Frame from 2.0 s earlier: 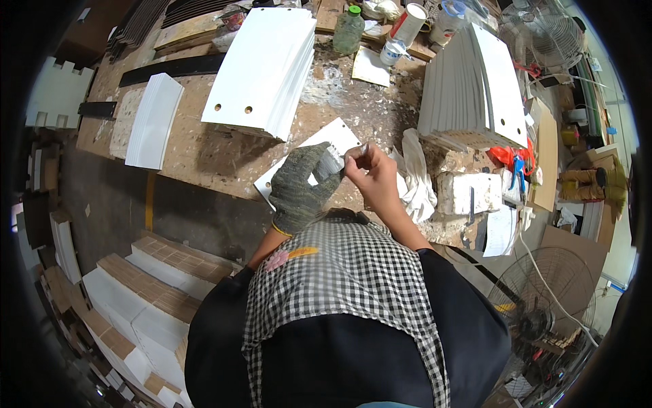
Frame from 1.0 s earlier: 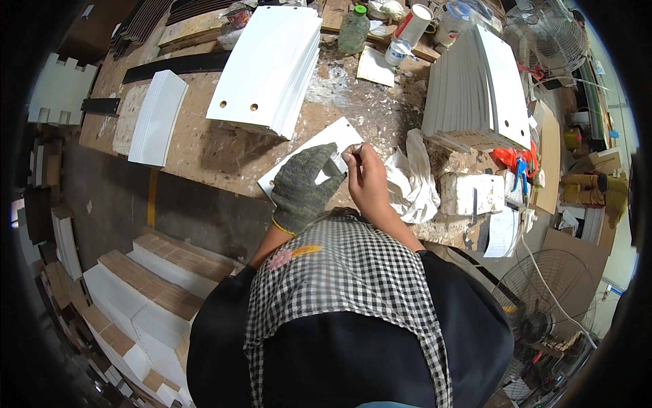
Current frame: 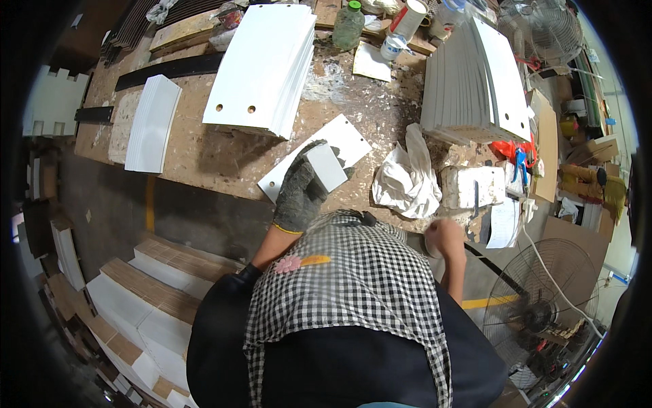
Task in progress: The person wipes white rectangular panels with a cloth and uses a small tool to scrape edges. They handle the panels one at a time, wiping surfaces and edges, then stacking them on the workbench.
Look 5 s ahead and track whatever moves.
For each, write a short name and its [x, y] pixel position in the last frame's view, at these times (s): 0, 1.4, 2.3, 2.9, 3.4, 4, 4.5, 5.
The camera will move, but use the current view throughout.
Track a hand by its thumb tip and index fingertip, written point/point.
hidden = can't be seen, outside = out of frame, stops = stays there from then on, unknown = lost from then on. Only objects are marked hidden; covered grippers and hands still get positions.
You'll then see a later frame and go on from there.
small white block: [327, 167] [352, 167] [363, 155] [356, 125] [357, 91] [366, 66] [376, 53] [367, 58]
white spatula strip: hidden hidden hidden hidden hidden [413, 52] [404, 55] [410, 71]
small grayish tape scrap: [432, 235] [430, 277] hidden hidden hidden hidden hidden hidden
left hand: [305, 165]/[320, 144] [358, 157]/[360, 144] [356, 172]/[343, 142] [362, 133]/[349, 114] [358, 96]/[350, 80] [370, 74]/[357, 62] [379, 63]/[359, 45] [369, 69]/[352, 55]
right hand: [429, 231]/[433, 232] [426, 279]/[428, 278] [376, 168]/[374, 134] [411, 48]/[412, 50] [409, 45]/[408, 45] [412, 54]/[412, 53] [416, 68]/[413, 66] [419, 78]/[416, 80]

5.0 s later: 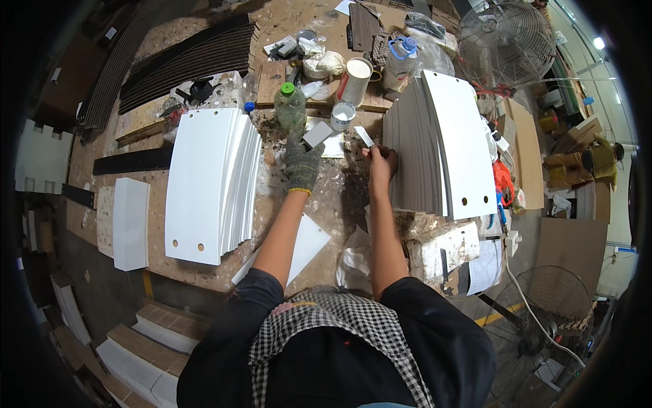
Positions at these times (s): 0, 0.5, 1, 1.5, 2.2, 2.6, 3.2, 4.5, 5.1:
small white block: [318, 134] [325, 135] [316, 138] [319, 139] [311, 154] [329, 222] [340, 142] [311, 200] [318, 200]
white panel with holes: [304, 243] [304, 243] [304, 243] [304, 243] [304, 243] [304, 243] [278, 258] [270, 261] [270, 261]
white spatula strip: [365, 138] [353, 134] [354, 144] [348, 144] [356, 114] hidden hidden hidden hidden
left hand: [321, 147]/[303, 133] [330, 146]/[313, 129] [320, 150]/[306, 133] [323, 153]/[309, 133] [322, 164]/[307, 148] [332, 236]/[319, 217] [263, 292]/[250, 283] [245, 276]/[234, 264] [245, 278]/[236, 266]
right hand: [375, 145]/[373, 146] [368, 140]/[368, 141] [368, 152]/[368, 152] [363, 149]/[364, 149] [363, 116]/[368, 113] [337, 226]/[333, 219] [340, 148]/[348, 137] [325, 204]/[315, 187] [330, 201]/[326, 185]

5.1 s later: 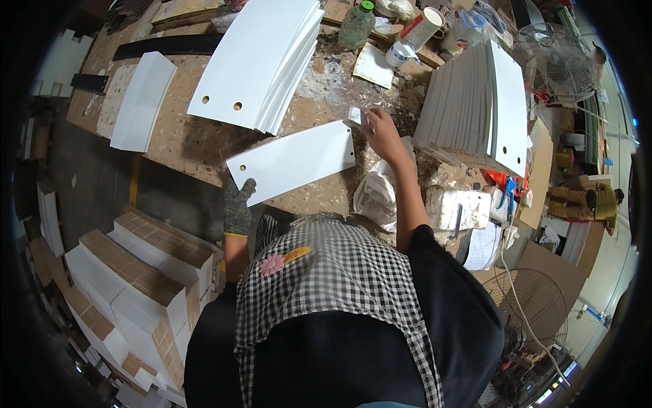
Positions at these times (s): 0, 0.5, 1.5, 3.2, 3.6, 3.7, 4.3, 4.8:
small white block: [358, 117] [384, 82] [383, 84] [383, 84] [383, 84] [383, 84] [375, 86] [350, 107]
white panel with holes: [293, 161] [294, 158] [306, 171] [297, 174] [306, 160] [309, 162] [301, 156] [301, 158]
white cloth: [378, 194] [378, 194] [374, 131] [349, 136] [340, 197] [388, 187] stops
left hand: [253, 182]/[245, 168] [251, 184]/[244, 172] [263, 220]/[256, 202] [268, 179]/[274, 168] [272, 183]/[272, 172] [268, 180]/[267, 171] [258, 175]/[249, 163] [258, 177]/[246, 164]
right hand: [366, 125]/[367, 108] [377, 87]/[390, 82] [377, 125]/[381, 126] [332, 136]/[344, 121] [332, 203]/[335, 185] [362, 190]/[375, 178] [374, 96]/[377, 85] [363, 116]/[355, 105]

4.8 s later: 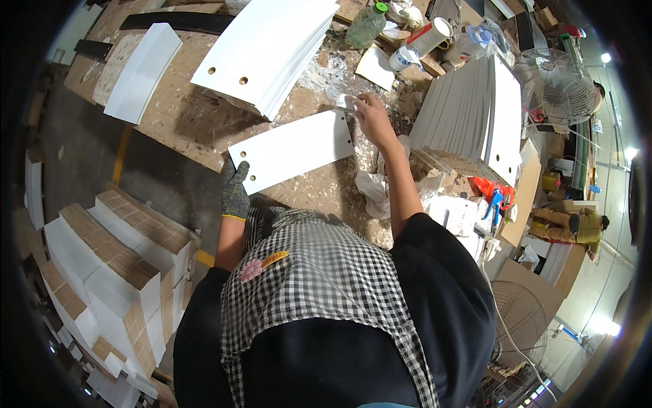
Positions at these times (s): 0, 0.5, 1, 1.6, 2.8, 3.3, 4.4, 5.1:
small white block: [348, 103] [373, 88] [380, 79] stops
white panel with holes: [293, 149] [292, 149] [293, 159] [294, 167] [301, 159] [294, 168] [282, 166] [290, 166]
white cloth: [375, 190] [375, 190] [394, 198] [343, 146] [386, 159] [396, 178] [294, 142] [324, 152]
left hand: [247, 163]/[237, 150] [246, 164]/[233, 150] [255, 178]/[248, 160] [267, 190]/[261, 172] [262, 185]/[262, 177] [265, 198]/[260, 182] [256, 177]/[258, 161] [275, 177]/[270, 165]
right hand: [360, 113]/[353, 102] [375, 97]/[376, 84] [375, 186]/[384, 177] [316, 142]/[317, 129] [400, 140]/[400, 139] [399, 160]/[401, 158] [267, 152]/[278, 122] [324, 167]/[327, 143]

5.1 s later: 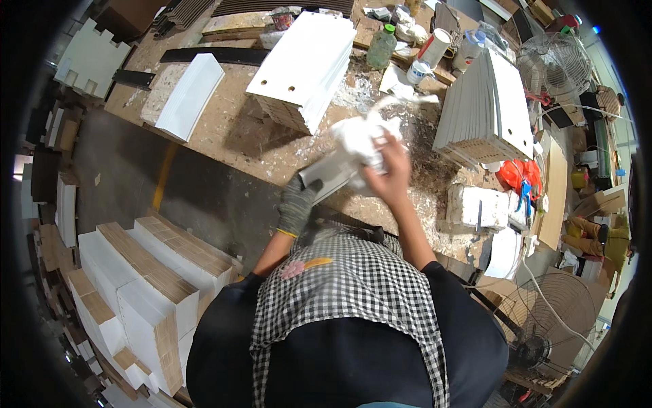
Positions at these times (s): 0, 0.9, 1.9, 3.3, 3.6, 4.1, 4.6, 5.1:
white panel with holes: [333, 171] [297, 50] [305, 57] [303, 56] [302, 58] [298, 55] [309, 60] [311, 58]
white cloth: [364, 141] [410, 184] [413, 180] [330, 99] [350, 58] [364, 158] stops
dark scraper blade: [480, 216] [480, 216] [480, 216] [480, 216] [480, 216] [480, 216] [472, 210] [369, 30]
left hand: [321, 181]/[315, 172] [273, 108]/[286, 87] [245, 73]/[256, 67] [299, 56]/[266, 50] [301, 56]/[268, 49] [286, 54]/[259, 46] [296, 56]/[266, 46] [298, 58]/[267, 51]
right hand: [364, 162]/[365, 141] [394, 187]/[410, 174] [330, 136]/[333, 122] [333, 82]/[327, 72] [351, 47]/[351, 33] [440, 185]/[442, 181] [466, 210]/[473, 211] [373, 38]/[369, 24]

